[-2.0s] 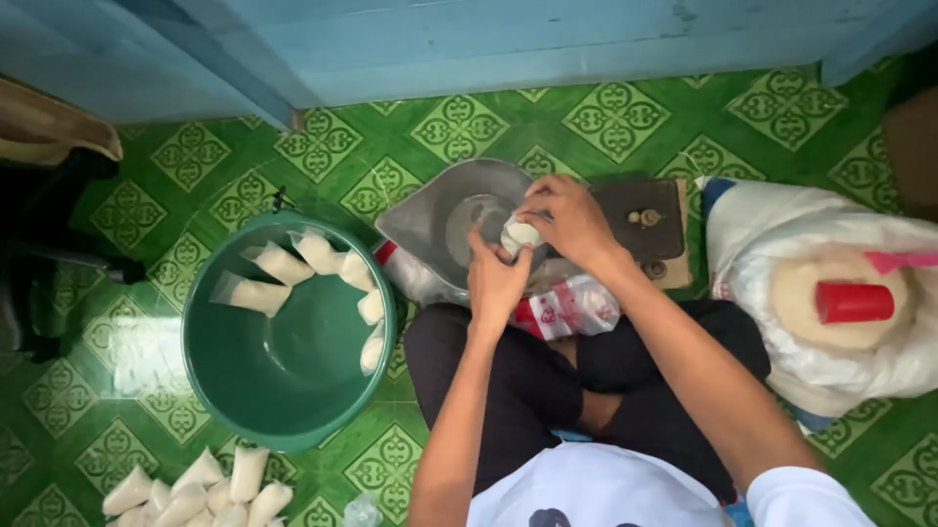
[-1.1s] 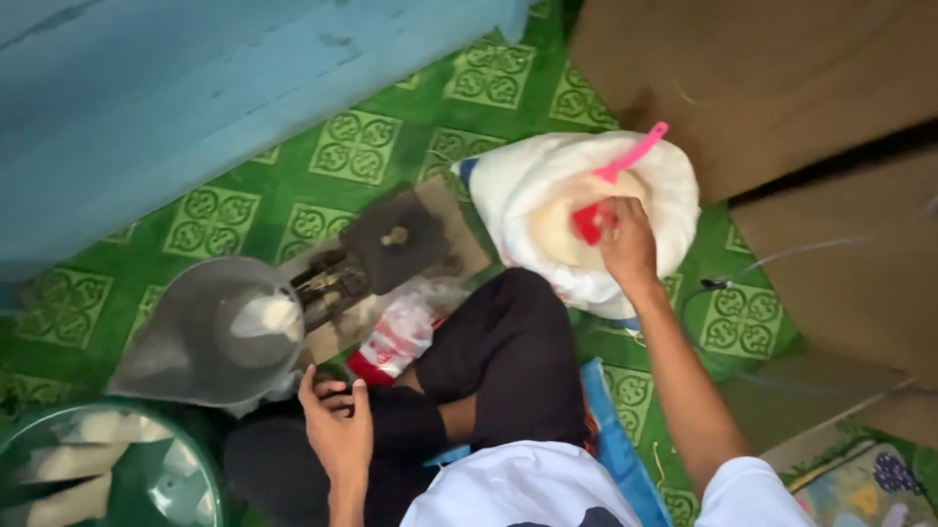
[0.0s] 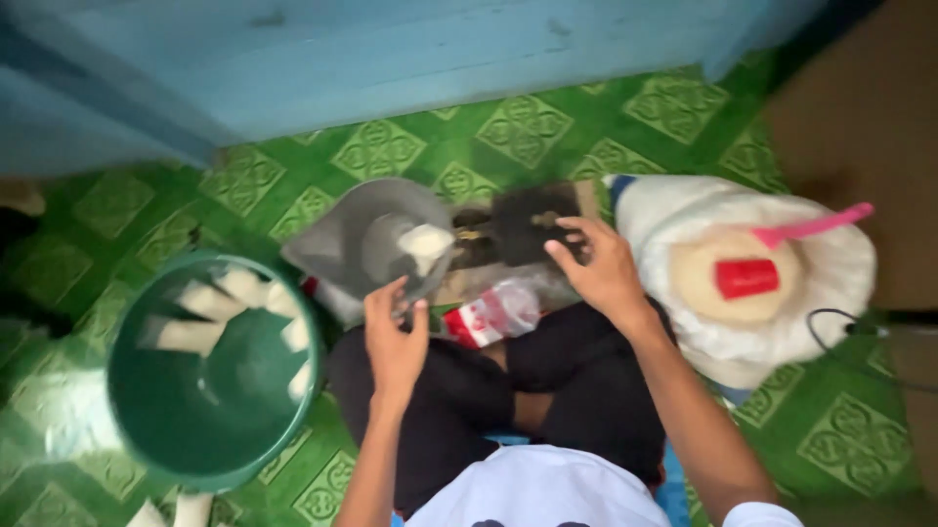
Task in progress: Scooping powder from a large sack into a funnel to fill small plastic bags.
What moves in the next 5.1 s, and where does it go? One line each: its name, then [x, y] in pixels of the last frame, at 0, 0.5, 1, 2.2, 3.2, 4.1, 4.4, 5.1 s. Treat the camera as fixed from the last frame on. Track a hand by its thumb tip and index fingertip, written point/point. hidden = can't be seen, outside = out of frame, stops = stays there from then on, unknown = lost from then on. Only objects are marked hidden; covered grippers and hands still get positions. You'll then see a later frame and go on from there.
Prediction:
small clear bag of powder: [425, 246] [427, 232] [415, 241] [393, 229] [433, 232] [450, 222] [434, 212] [438, 223]
left hand: [424, 307]/[407, 282] [428, 258]/[425, 248] [399, 256]/[394, 250] [415, 247]/[401, 236] [437, 254]/[411, 231] [438, 215]/[414, 193] [435, 229]/[408, 196] [411, 200]/[406, 213]
right hand: [553, 248]/[560, 226] [436, 228]/[437, 201] [431, 217]/[427, 210] [395, 211]/[388, 196] [445, 208]/[442, 197] [440, 214]/[450, 181] [437, 211]/[432, 185] [448, 204]/[448, 200]

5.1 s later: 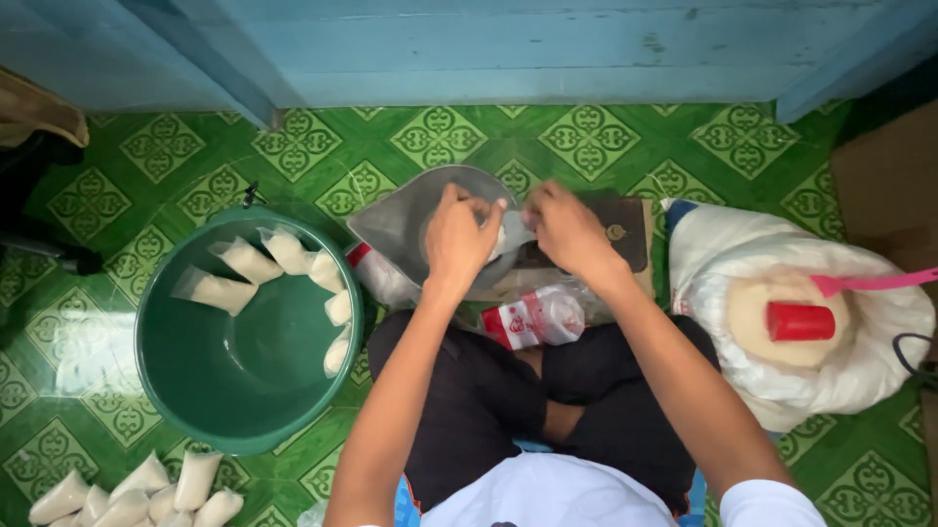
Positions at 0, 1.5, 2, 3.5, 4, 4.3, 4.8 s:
red plastic cup: [800, 322] [869, 334] [842, 322] [917, 357] [874, 356] [878, 357] [852, 317]
small clear bag of powder: [509, 231] [483, 236] stops
left hand: [500, 207]/[487, 218] [439, 383]/[430, 361] stops
right hand: [534, 217]/[532, 212] [799, 336]/[880, 334] [793, 334]/[834, 318] [855, 368]/[916, 355] [878, 363]/[872, 371] [878, 364]/[879, 362] [845, 324]/[852, 316]

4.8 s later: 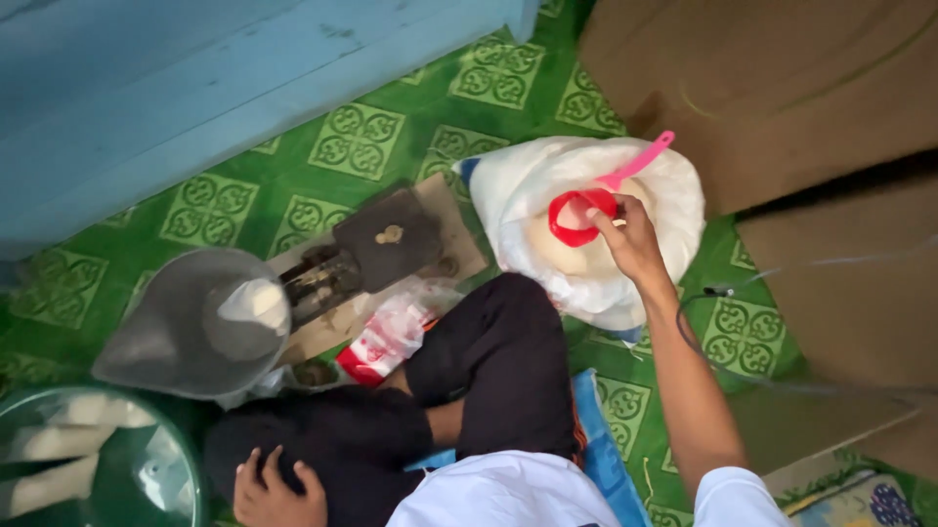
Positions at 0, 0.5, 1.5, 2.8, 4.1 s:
red plastic cup: [580, 215] [377, 215] [222, 244] [206, 258] [211, 253]
left hand: [299, 465]/[277, 451] [290, 472]/[266, 457] stops
right hand: [595, 215]/[605, 201] [383, 215]/[399, 182] [238, 280]/[230, 206] [228, 290]/[211, 228] [232, 283]/[215, 220]

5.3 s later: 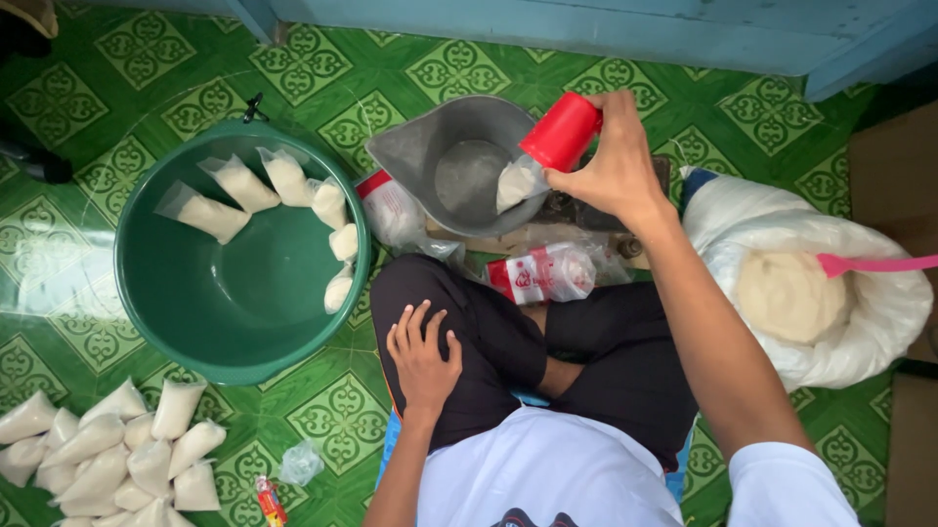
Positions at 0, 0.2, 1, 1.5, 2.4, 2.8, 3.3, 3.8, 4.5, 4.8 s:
red plastic cup: [561, 133] [559, 132] [566, 130] [554, 136] [559, 134] [567, 133] [565, 135] [567, 135] [680, 217] [782, 318]
right hand: [554, 166]/[587, 108] [551, 166]/[586, 108] [557, 167]/[596, 107] [547, 170]/[581, 111] [551, 169]/[586, 112] [558, 169]/[595, 110] [558, 171]/[591, 111] [560, 172]/[594, 110] [699, 230]/[705, 209] [788, 327]/[815, 329]

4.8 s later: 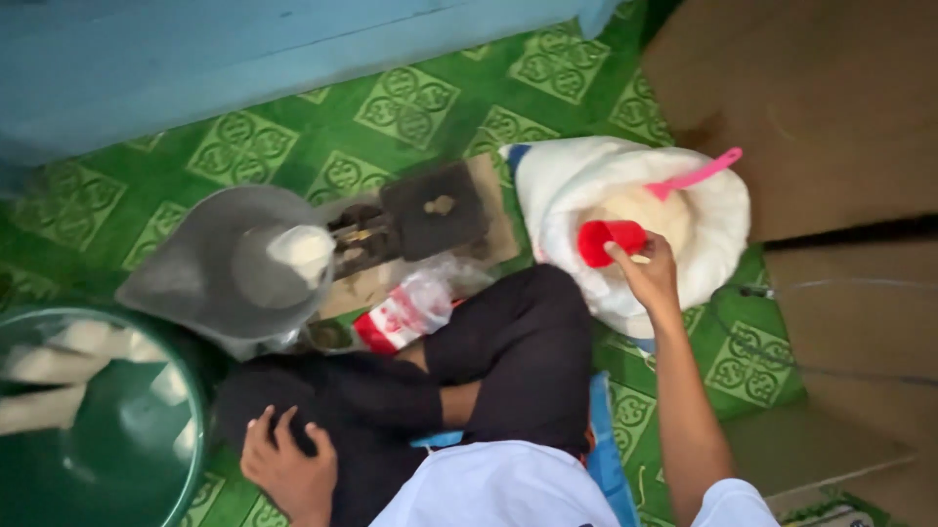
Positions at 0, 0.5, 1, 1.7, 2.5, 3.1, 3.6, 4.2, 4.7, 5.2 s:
red plastic cup: [608, 242] [694, 222] [670, 234] [662, 235] [674, 233] [574, 199] [381, 183] [292, 198] [276, 206] [276, 207]
right hand: [613, 249]/[637, 237] [667, 225]/[710, 210] [650, 254]/[698, 212] [640, 236]/[670, 237] [700, 235]/[697, 238] [595, 195]/[595, 193] [389, 193]/[409, 153] [294, 233]/[309, 167] [284, 238]/[293, 171] [285, 243]/[292, 175]

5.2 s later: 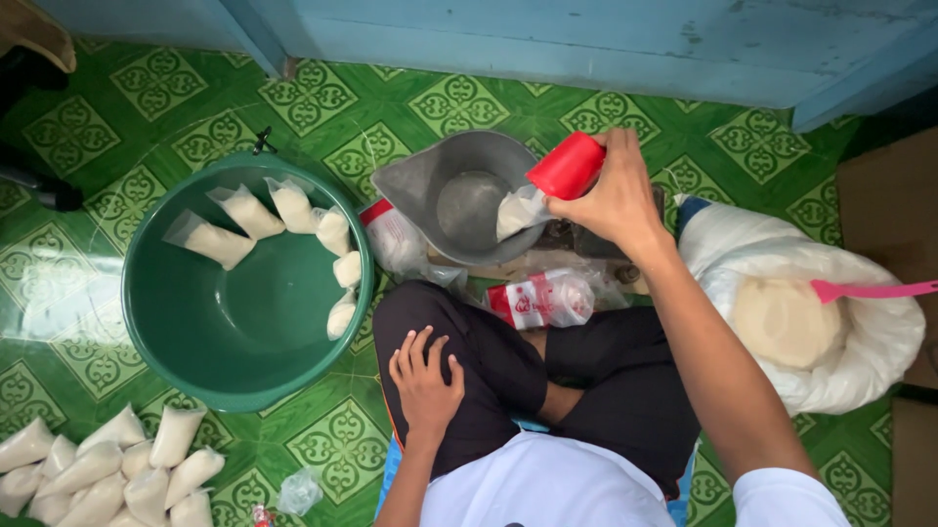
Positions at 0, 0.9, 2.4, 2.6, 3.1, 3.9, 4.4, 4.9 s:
red plastic cup: [566, 167] [564, 166] [588, 162] [579, 161] [567, 165] [566, 165] [565, 165] [574, 165]
right hand: [554, 199]/[595, 147] [546, 202]/[594, 146] [574, 189]/[621, 139] [565, 197]/[613, 139] [551, 204]/[598, 146] [555, 201]/[598, 144] [550, 202]/[597, 144] [564, 194]/[608, 144]

